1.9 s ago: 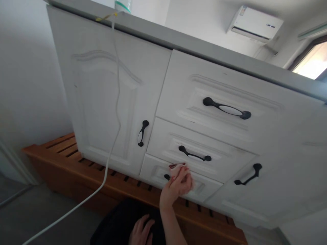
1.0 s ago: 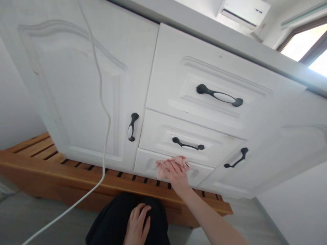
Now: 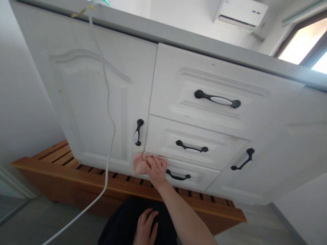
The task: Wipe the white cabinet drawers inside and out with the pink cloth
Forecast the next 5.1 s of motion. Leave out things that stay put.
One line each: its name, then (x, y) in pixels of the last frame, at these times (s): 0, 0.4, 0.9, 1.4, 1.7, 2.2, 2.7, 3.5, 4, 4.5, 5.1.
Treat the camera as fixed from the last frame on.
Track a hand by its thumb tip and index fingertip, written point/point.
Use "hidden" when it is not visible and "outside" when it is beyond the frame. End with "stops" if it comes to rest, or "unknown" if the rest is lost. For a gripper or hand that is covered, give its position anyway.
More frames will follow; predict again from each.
pink cloth: (146, 163) (144, 183) (136, 158) (156, 184) (175, 188) (213, 190) (209, 172) (196, 191) (212, 232) outside outside
left hand: (155, 221)/(158, 212) (155, 221)/(158, 211) (155, 219)/(157, 211) (154, 221)/(157, 212) (155, 221)/(157, 212) (155, 221)/(157, 212) (154, 222)/(157, 212) (154, 224)/(157, 212) (165, 236)/(168, 222) outside outside
right hand: (146, 163)/(143, 161) (143, 182)/(140, 179) (135, 164)/(132, 160) (156, 183)/(152, 183) (175, 188)/(170, 188) (210, 189)/(205, 188) (208, 173)/(203, 170) (199, 192)/(194, 182) (213, 230)/(213, 220) outside outside

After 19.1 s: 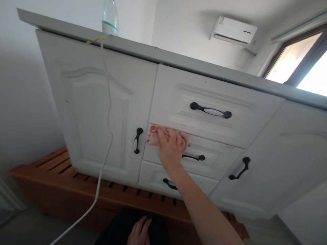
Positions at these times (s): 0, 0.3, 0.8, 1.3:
pink cloth: (165, 137) (151, 139) (213, 158) (193, 163)
right hand: (164, 139)/(160, 129) (150, 143)/(141, 137) (215, 162)/(204, 152) (203, 166)/(194, 153)

